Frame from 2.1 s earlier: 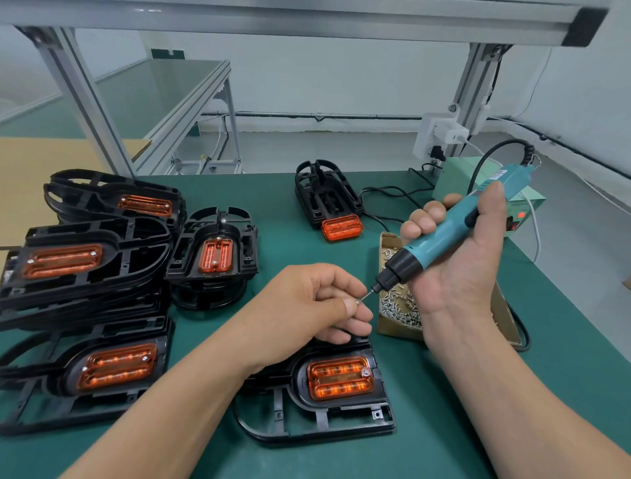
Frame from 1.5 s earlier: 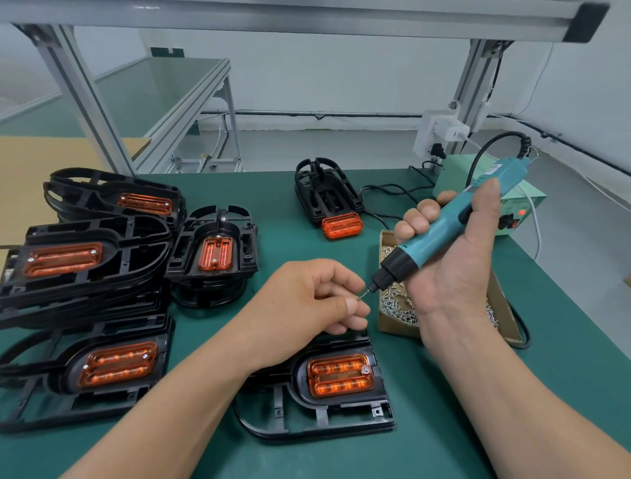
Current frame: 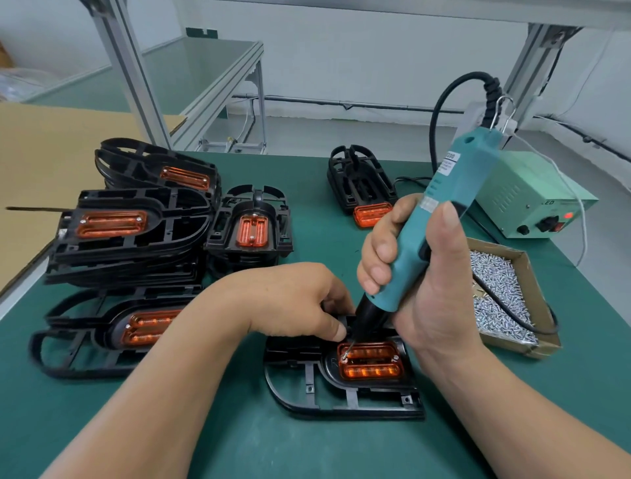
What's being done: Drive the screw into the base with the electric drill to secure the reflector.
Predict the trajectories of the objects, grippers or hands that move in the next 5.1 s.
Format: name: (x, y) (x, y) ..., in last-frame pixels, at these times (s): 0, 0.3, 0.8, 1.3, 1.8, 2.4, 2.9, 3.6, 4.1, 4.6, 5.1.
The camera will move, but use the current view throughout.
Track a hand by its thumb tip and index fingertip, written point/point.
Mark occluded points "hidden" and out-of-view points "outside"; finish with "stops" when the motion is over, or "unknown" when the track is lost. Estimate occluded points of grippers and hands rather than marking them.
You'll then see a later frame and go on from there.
teal electric screwdriver: (426, 227) (428, 226) (428, 224) (420, 226) (418, 224) (406, 228) (446, 213) (486, 217) (492, 215) (501, 214) (512, 213)
black base with orange reflector: (343, 373) (344, 374) (344, 374) (343, 374) (343, 375) (343, 374) (344, 371) (352, 341) (340, 346) (339, 359) (347, 346)
small silver screw: (348, 351) (347, 352) (346, 354) (344, 358) (343, 359) (343, 359) (344, 361) (352, 331) (339, 338) hidden hidden
left hand: (348, 331)/(344, 324) (346, 331)/(339, 321) (343, 331)/(324, 323) (339, 331)/(327, 323) (340, 331)/(334, 325) (333, 332)/(318, 320) (346, 333)/(352, 325) (337, 305)/(334, 299) (321, 298)/(327, 302) (334, 309)/(376, 315) (352, 304)/(402, 299)
right hand: (430, 205)/(388, 217) (427, 209)/(386, 219) (423, 215)/(384, 223) (396, 235)/(359, 233) (396, 232)/(360, 232) (376, 239)/(354, 245) (467, 189)/(410, 201) (527, 175)/(478, 186) (532, 172)/(484, 185) (543, 172)/(495, 184) (557, 171)/(507, 183)

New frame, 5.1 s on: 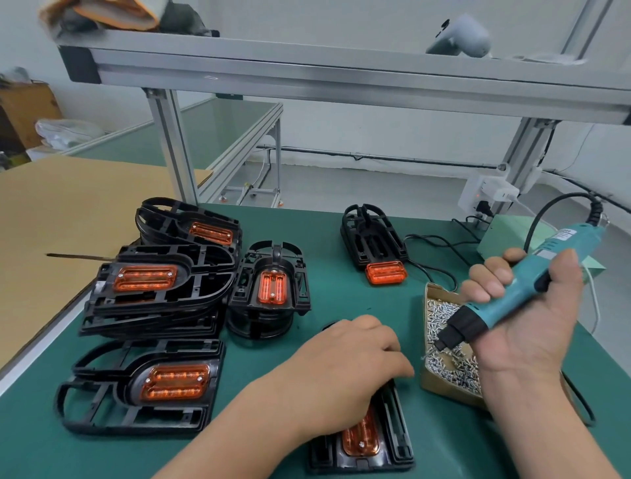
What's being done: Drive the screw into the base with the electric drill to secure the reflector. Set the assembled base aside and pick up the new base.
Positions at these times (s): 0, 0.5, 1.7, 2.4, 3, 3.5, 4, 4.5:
teal electric screwdriver: (519, 286) (522, 285) (551, 294) (512, 289) (512, 289) (503, 289) (474, 294) (480, 292)
black base with orange reflector: (360, 413) (362, 403) (332, 308) (299, 269) (293, 268) (291, 274) (314, 282) (329, 283)
left hand: (365, 367)/(415, 365) (358, 353)/(405, 343) (312, 290)/(324, 263) (259, 257)/(272, 258) (269, 263)/(258, 276) (252, 268)/(276, 246) (314, 272)/(292, 287) (341, 282)/(326, 275)
right hand: (558, 250)/(512, 258) (559, 251)/(514, 259) (598, 260)/(554, 270) (547, 249)/(504, 261) (547, 248)/(505, 261) (534, 248)/(493, 261) (498, 247)/(463, 264) (506, 247)/(470, 262)

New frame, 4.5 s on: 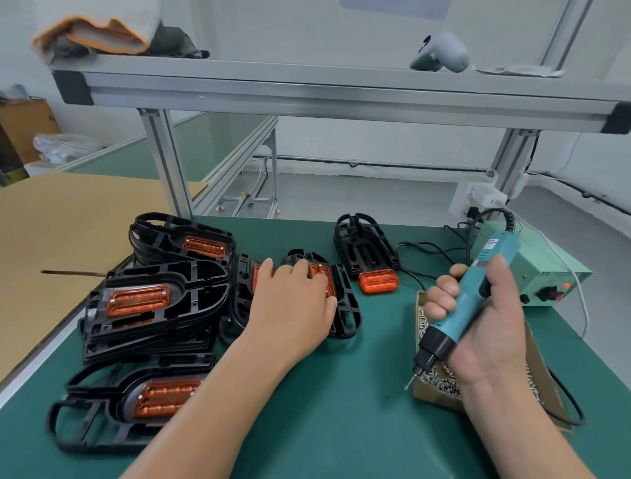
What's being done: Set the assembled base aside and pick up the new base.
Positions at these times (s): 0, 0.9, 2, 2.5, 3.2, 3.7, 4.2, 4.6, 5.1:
teal electric screwdriver: (467, 300) (475, 298) (475, 299) (473, 299) (471, 298) (472, 298) (479, 297) (493, 294) (491, 295)
black base with orange reflector: (321, 293) (328, 287) (347, 285) stops
black plastic base: (365, 244) (365, 244) (365, 244) (371, 245) (367, 250) (369, 240) (371, 263) (371, 369) (351, 425)
left hand: (333, 292)/(319, 285) (351, 323)/(319, 273) (342, 239)/(346, 246) (346, 237)/(345, 237) (342, 233)/(343, 227) (348, 221)/(343, 210) (345, 243)/(350, 220) (348, 339)/(340, 319) (336, 385)/(321, 363)
right hand: (490, 255)/(457, 271) (501, 255)/(466, 270) (501, 253)/(466, 268) (495, 254)/(458, 268) (493, 254)/(456, 269) (494, 255)/(458, 269) (505, 253)/(470, 269) (520, 253)/(483, 268) (517, 254)/(482, 269)

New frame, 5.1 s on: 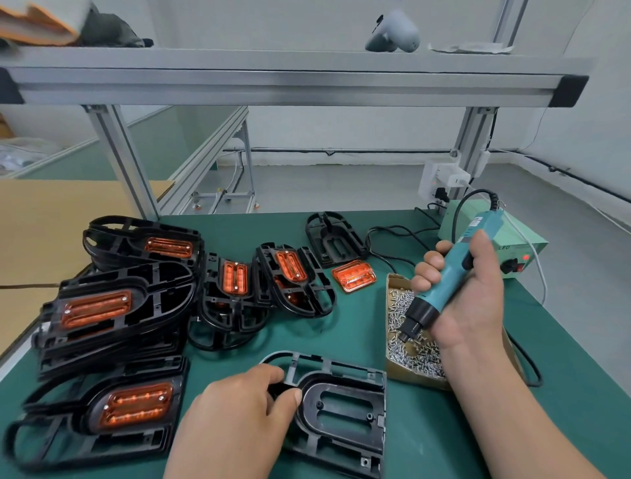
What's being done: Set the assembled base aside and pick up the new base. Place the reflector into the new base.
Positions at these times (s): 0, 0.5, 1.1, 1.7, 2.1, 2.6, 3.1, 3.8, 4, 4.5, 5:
black base with orange reflector: (294, 279) (294, 279) (298, 277) (309, 278) (306, 278) (309, 276) (299, 269) (298, 280) stops
orange reflector: (354, 276) (354, 276) (354, 276) (354, 276) (354, 276) (354, 276) (354, 276) (366, 277) (367, 271) (345, 370) (344, 410)
left hand: (305, 374)/(292, 354) (300, 354)/(281, 323) (276, 303)/(290, 267) (282, 299)/(297, 265) (264, 291)/(264, 267) (330, 309)/(325, 276) (319, 304)/(316, 281) (345, 279)/(348, 284) (352, 277)/(345, 279) (335, 378)/(350, 352) (333, 422)/(347, 401)

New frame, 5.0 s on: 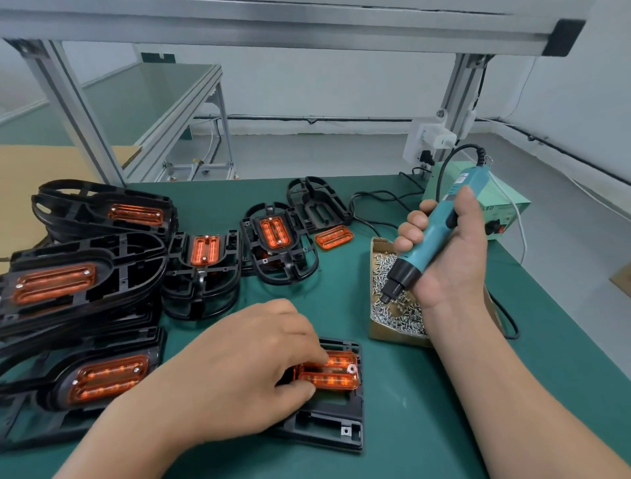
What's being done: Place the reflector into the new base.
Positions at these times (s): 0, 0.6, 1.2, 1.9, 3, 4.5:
teal electric screwdriver: (436, 231) (436, 231) (434, 231) (434, 231) (442, 231) (452, 233)
black plastic base: (304, 400) (304, 400) (304, 400) (304, 400) (318, 390) (313, 391)
orange reflector: (328, 370) (326, 373) (327, 376) (324, 387) (338, 375) (333, 375)
left hand: (318, 383)/(332, 362) (315, 390)/(331, 369) (317, 397)/(306, 393) (316, 400)/(312, 396) (335, 366)/(344, 353) (388, 325)/(385, 323)
right hand: (457, 189)/(426, 209) (455, 190)/(424, 210) (453, 190)/(423, 210) (454, 190)/(422, 210) (465, 188)/(433, 207) (490, 193)/(447, 206)

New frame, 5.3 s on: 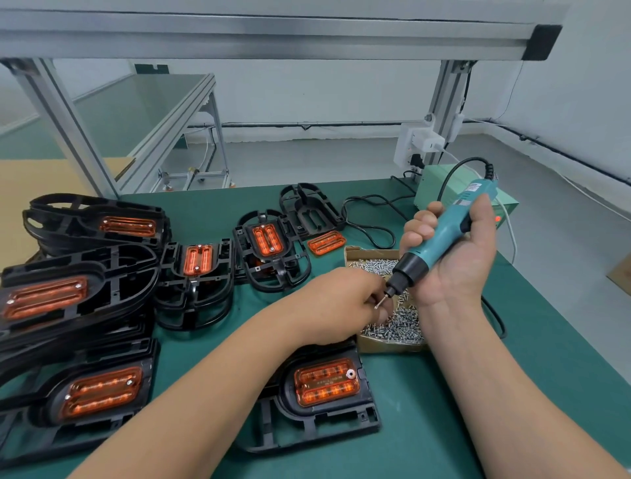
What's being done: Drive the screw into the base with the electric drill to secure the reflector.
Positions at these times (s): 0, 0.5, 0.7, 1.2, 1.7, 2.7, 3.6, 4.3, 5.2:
teal electric screwdriver: (441, 235) (442, 235) (443, 235) (441, 236) (443, 236) (423, 240) stops
small silver screw: hidden hidden hidden (376, 309) (333, 265) (328, 291) (342, 309) (353, 322) (353, 325)
left hand: (381, 311)/(383, 315) (381, 313)/(388, 311) (379, 313)/(386, 309) (373, 312)/(384, 307) (337, 274)/(341, 258) (326, 297)/(336, 287) (333, 311)/(344, 304) (347, 337)/(357, 316) (349, 338)/(363, 312)
right hand: (476, 195)/(435, 211) (478, 194)/(438, 210) (476, 195)/(436, 210) (476, 195)/(436, 211) (477, 196)/(435, 209) (450, 197)/(412, 213) (450, 198)/(411, 215) (455, 198)/(414, 215) (450, 198)/(412, 214)

